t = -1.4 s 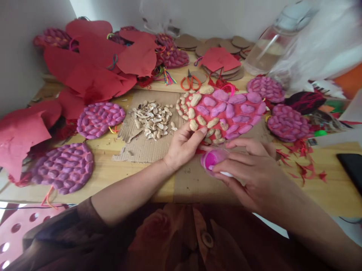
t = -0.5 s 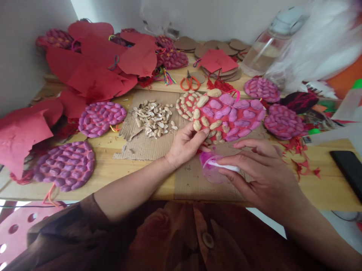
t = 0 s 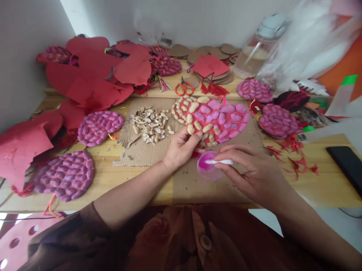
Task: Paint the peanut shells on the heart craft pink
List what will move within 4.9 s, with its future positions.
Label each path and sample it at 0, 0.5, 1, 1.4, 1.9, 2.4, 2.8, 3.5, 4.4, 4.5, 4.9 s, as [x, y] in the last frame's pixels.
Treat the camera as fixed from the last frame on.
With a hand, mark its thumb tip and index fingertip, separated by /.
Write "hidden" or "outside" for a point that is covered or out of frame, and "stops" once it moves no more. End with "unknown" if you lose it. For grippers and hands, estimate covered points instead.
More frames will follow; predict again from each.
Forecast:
heart craft with pink and unpainted peanut shells: [218, 122] [204, 110] [202, 106] [194, 96] [195, 102] [198, 107] [203, 111] [205, 112] [208, 113] stops
clear plastic cup of pink paint: [210, 165] [212, 159] [198, 150] [195, 144] [196, 147] [197, 147] [199, 151] [197, 153] [196, 155] stops
white paintbrush: [219, 162] [224, 155] [208, 149] [204, 154] [204, 156] [232, 151] [253, 116] [237, 116] [244, 119] [248, 120] [250, 120]
left hand: [207, 131]/[203, 133] [197, 123]/[194, 128] [197, 121]/[193, 130] [191, 114]/[190, 123] [192, 114]/[187, 120] [194, 119]/[189, 125] [196, 122]/[196, 119] [199, 122]/[195, 125] [200, 124]/[195, 126] stops
right hand: [220, 163]/[216, 161] [225, 157]/[220, 152] [210, 152]/[203, 149] [207, 157]/[198, 155] [207, 157]/[199, 157] [240, 149]/[234, 149] [259, 113]/[255, 111] [245, 116]/[241, 115] [252, 118]/[247, 119] [253, 118]/[249, 119] [257, 118]/[252, 121]

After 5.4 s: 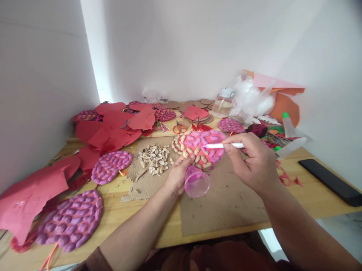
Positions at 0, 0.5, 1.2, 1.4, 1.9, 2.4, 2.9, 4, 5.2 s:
heart craft with pink and unpainted peanut shells: [203, 147] [204, 150] [201, 147] [201, 147] [199, 148] [196, 145] [202, 147] [176, 136] [190, 144]
clear plastic cup of pink paint: [197, 182] [198, 183] [196, 179] [197, 179] [197, 178] [196, 174] [198, 178] [213, 180] [215, 179]
white paintbrush: [223, 146] [218, 148] [215, 148] [214, 148] [216, 151] [210, 150] [199, 159] [218, 161] [216, 149]
left hand: [198, 154]/[195, 157] [199, 156]/[196, 159] [195, 153]/[194, 155] [196, 154]/[193, 156] [195, 154]/[193, 156] [192, 153]/[190, 156] [195, 157]/[195, 158] [175, 146]/[174, 149] [185, 149]/[185, 154]
right hand: [228, 145]/[225, 146] [218, 147]/[217, 148] [216, 146]/[215, 147] [212, 147]/[213, 147] [213, 153]/[214, 151] [208, 160]/[206, 153] [203, 166]/[197, 166] [217, 169]/[214, 164] [216, 153]/[214, 148]

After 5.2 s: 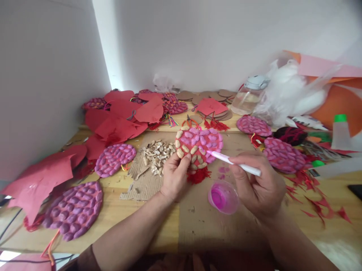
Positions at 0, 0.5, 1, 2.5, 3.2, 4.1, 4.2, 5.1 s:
heart craft with pink and unpainted peanut shells: [199, 146] [204, 147] stops
right hand: [232, 166]/[230, 160] [234, 166]/[232, 160] [236, 166]/[236, 161] [237, 165]/[235, 160] [237, 166]/[236, 161] [239, 163]/[235, 160] [238, 163]/[235, 160] [235, 165]/[233, 161]

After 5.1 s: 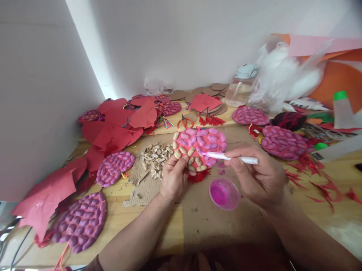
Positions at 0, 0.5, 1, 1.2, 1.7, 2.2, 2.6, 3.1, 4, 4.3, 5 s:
white paintbrush: [230, 157] [228, 159] [230, 158] [229, 158] [230, 159] [226, 162] [227, 160] [225, 160] [255, 174] [233, 193] [226, 189]
right hand: [229, 160]/[227, 156] [227, 161]/[225, 159] [230, 160]/[228, 157] [229, 161]/[227, 158] [229, 159]/[226, 157] [227, 161]/[224, 160] [225, 161]/[222, 160] [225, 160]/[222, 159] [249, 168]/[244, 165] [232, 195]/[231, 196] [225, 190]/[223, 190]

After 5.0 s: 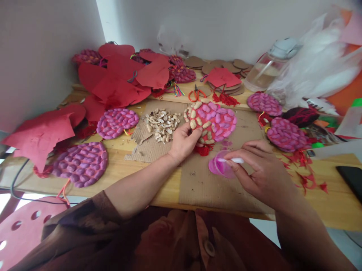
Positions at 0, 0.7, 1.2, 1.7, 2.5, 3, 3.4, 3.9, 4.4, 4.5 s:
white paintbrush: [230, 160] [233, 160] [240, 135] [235, 133] [231, 135] [227, 137] [227, 135] [227, 136] [229, 133] [228, 139]
left hand: [205, 128]/[202, 130] [207, 129]/[202, 131] [206, 129]/[201, 134] [203, 131]/[201, 135] [203, 132]/[200, 136] [202, 131]/[199, 137] [202, 131]/[198, 137] [202, 129]/[195, 136] [204, 130]/[200, 135] [202, 128]/[198, 134]
right hand: [229, 161]/[228, 161] [233, 159]/[230, 160] [242, 136]/[237, 132] [236, 134]/[232, 132] [231, 137]/[228, 135] [227, 139]/[223, 136] [227, 139]/[223, 137] [227, 140]/[224, 138] [231, 136]/[226, 133] [229, 139]/[225, 138]

